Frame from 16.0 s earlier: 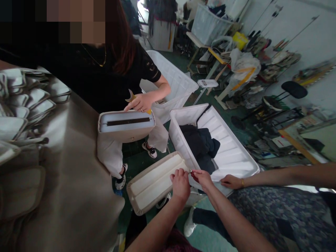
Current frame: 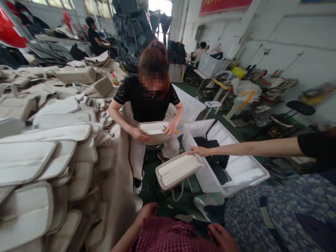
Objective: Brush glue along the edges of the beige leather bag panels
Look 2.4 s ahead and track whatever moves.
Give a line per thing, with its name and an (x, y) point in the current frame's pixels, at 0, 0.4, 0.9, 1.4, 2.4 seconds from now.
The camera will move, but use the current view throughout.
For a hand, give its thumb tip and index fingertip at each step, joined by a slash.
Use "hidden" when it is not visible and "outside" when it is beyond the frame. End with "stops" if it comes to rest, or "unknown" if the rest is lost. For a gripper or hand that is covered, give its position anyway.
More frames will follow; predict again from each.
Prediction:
right hand: (209, 227)/(208, 231) (211, 179)/(212, 182) (202, 160)/(203, 162) stops

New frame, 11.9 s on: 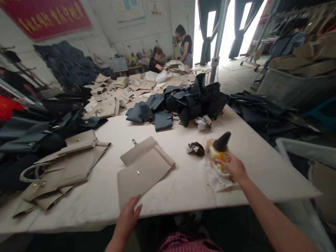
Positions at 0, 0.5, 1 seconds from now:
beige leather bag panel with flap and gold clasp: (143, 170) (142, 172) (144, 178)
left hand: (139, 205)/(139, 197) (141, 169)/(139, 159) (144, 167)/(141, 166)
right hand: (218, 160)/(225, 155) (197, 211)/(204, 209) outside

